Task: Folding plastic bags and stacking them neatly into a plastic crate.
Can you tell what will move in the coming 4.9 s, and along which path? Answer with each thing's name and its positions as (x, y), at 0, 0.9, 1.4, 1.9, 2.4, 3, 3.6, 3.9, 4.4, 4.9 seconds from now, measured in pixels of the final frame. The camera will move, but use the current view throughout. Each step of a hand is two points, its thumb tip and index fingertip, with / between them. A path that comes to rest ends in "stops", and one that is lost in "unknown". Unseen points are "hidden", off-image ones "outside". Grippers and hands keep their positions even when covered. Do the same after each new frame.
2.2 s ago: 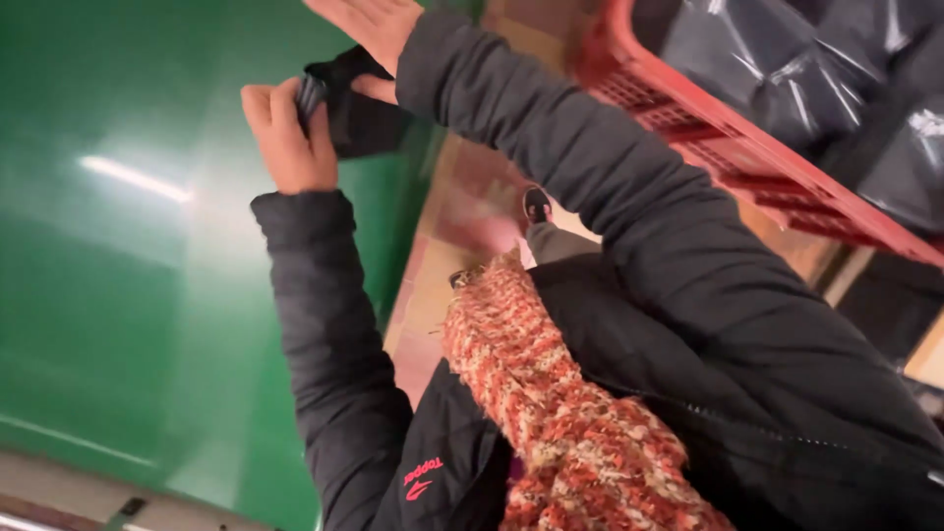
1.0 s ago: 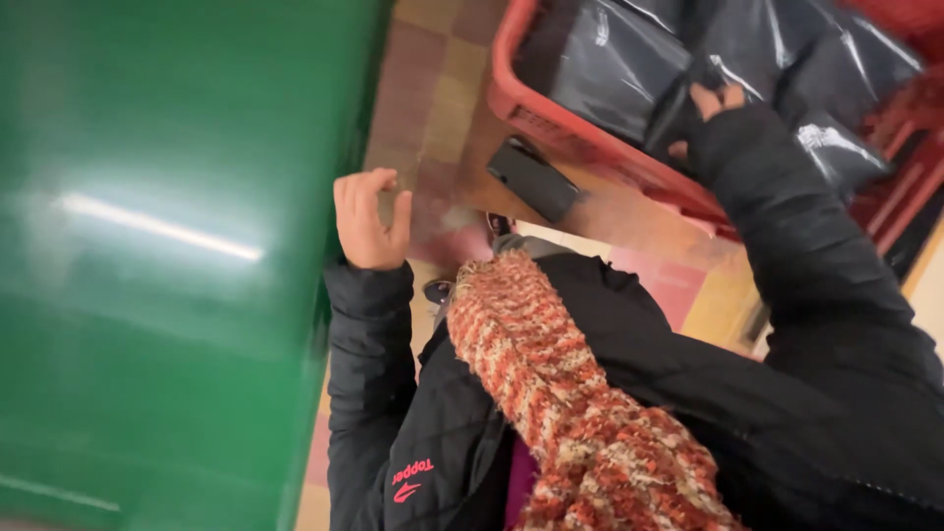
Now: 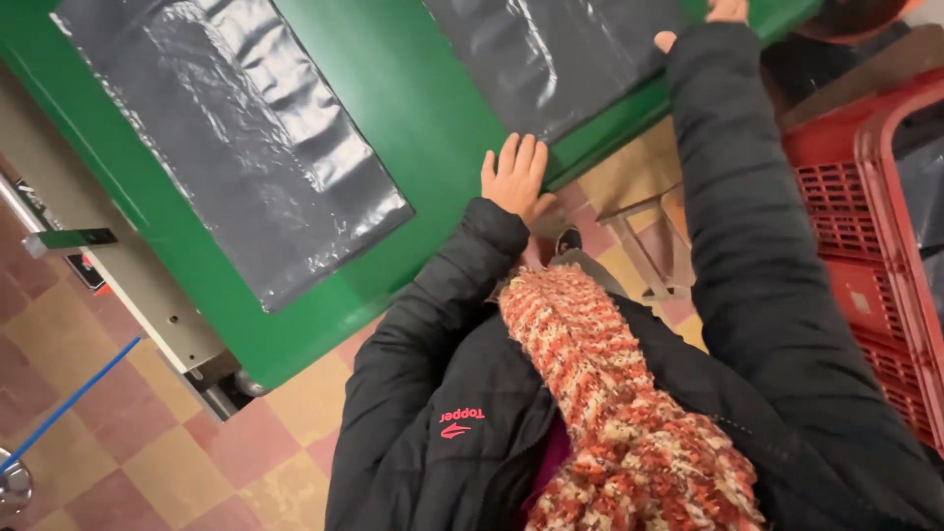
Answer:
dark gray plastic bag: (553, 37) outside outside outside outside (546, 11) (553, 12) (526, 15) stops
dark gray plastic bag: (233, 136) (233, 136) (233, 136) (233, 136) (233, 136) (233, 136) (233, 136) (233, 136) (237, 181) (306, 161)
left hand: (550, 198)/(540, 141) (492, 91)/(496, 76) outside (384, 18)/outside (479, 87)/(442, 42) (517, 45)/(514, 61) (506, 11)/(488, 5) (401, 183)/(348, 157) (332, 248)/(319, 236) (220, 196)/(221, 179)
right hand: (667, 29)/outside outside/(696, 14) unknown

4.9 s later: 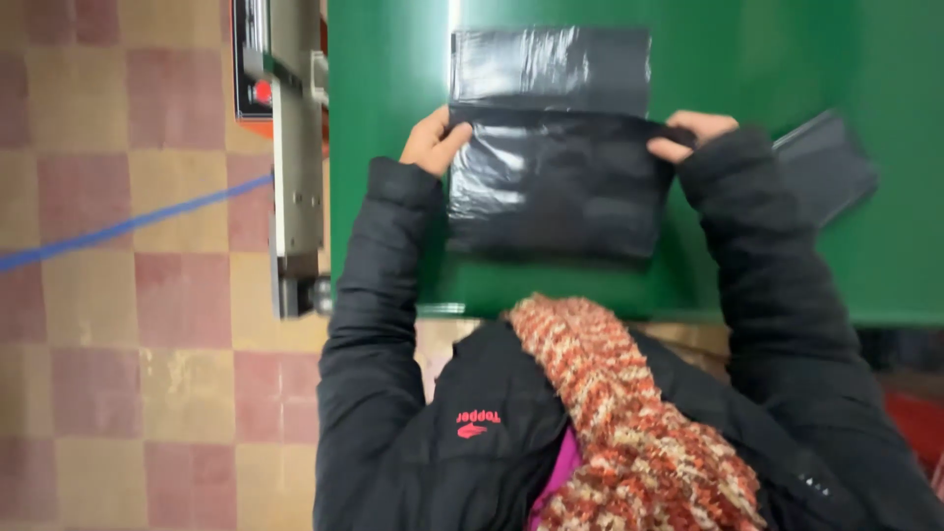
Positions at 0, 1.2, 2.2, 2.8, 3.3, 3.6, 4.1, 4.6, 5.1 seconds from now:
dark gray plastic bag: (823, 167) (823, 167) (823, 167) (828, 188) (891, 278) outside outside (906, 372) outside
dark gray plastic bag: (552, 155) (543, 175) (627, 193) (839, 183) (906, 277) outside outside (915, 371) outside
left hand: (474, 136)/(483, 121) (484, 212)/(456, 164) (607, 177)/(600, 165) (819, 151)/(798, 134) (873, 242)/(888, 228) (907, 355)/outside outside outside outside
right hand: (652, 145)/(663, 137) (607, 201)/(602, 195) (642, 210)/(645, 205) (857, 194)/(914, 188) (904, 276)/outside (914, 379)/outside outside (834, 357)/(842, 347) outside

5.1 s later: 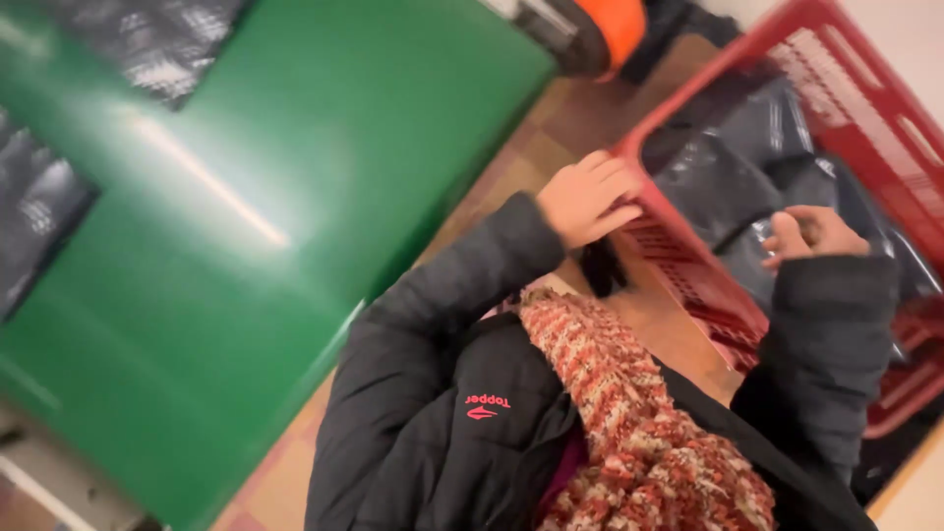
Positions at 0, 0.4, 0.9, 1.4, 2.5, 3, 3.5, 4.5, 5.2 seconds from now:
dark gray plastic bag: (147, 32) (147, 32) (336, 78) (306, 45) (351, 25) (384, 76) (443, 77) (443, 94) (443, 94)
dark gray plastic bag: (32, 207) (32, 207) (32, 207) (32, 207) (32, 207) (32, 207) (32, 207) outside (8, 258)
left hand: (630, 216)/(625, 195) (451, 244)/(435, 197) (429, 229)/(407, 181) (394, 214)/(390, 204) (316, 67)/(367, 66) (354, 154)/(305, 134) (432, 126)/(434, 133) (280, 310)/(234, 280) (147, 265)/(140, 259)
right hand: (765, 219)/(774, 217) (540, 156)/(554, 137) (541, 101)/(581, 88) (582, 87)/(579, 98) outside (471, 94)/(465, 93) (448, 163)/(426, 147) (298, 223)/(296, 219) (300, 168)/(301, 151)

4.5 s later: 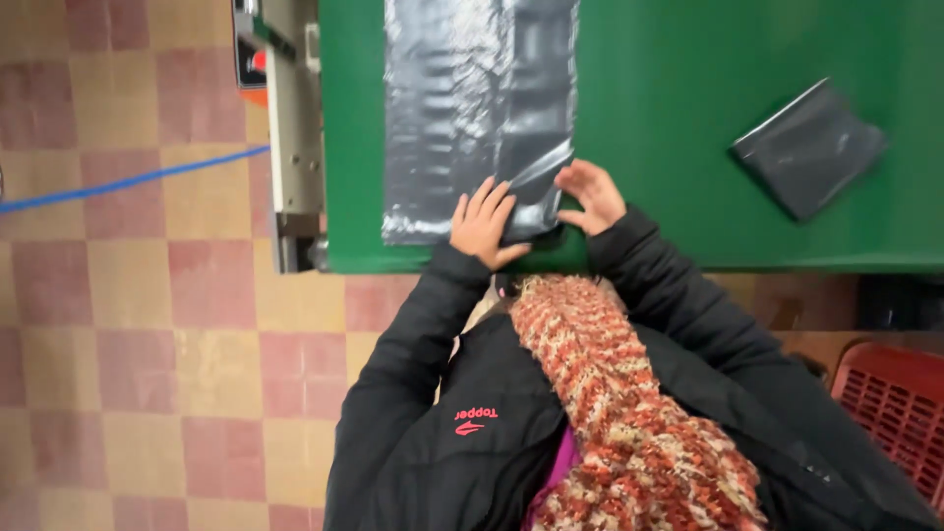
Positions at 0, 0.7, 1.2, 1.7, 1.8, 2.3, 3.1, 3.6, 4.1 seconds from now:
dark gray plastic bag: (808, 149) (808, 149) (808, 149) (808, 149) (808, 149) (808, 149) (808, 149) (786, 165) (787, 151)
dark gray plastic bag: (479, 103) (547, 141) (540, 118) (525, 134) (528, 146) (529, 130) (572, 163) (776, 161) (764, 146)
left hand: (526, 248)/(511, 197) (457, 137)/(451, 125) (459, 19)/(440, 9) (401, 101)/(453, 99) (394, 108)/(446, 108) (468, 181)/(471, 172) (550, 142)/(536, 132) (806, 116)/(784, 100) (811, 123)/(787, 107)
right hand: (585, 180)/(572, 170) (641, 138)/(654, 123) (588, 22)/outside (594, 122)/(587, 118) (593, 147)/(587, 144) (576, 158)/(574, 146) (587, 198)/(588, 193) (863, 157)/(881, 164) (840, 155)/(893, 147)

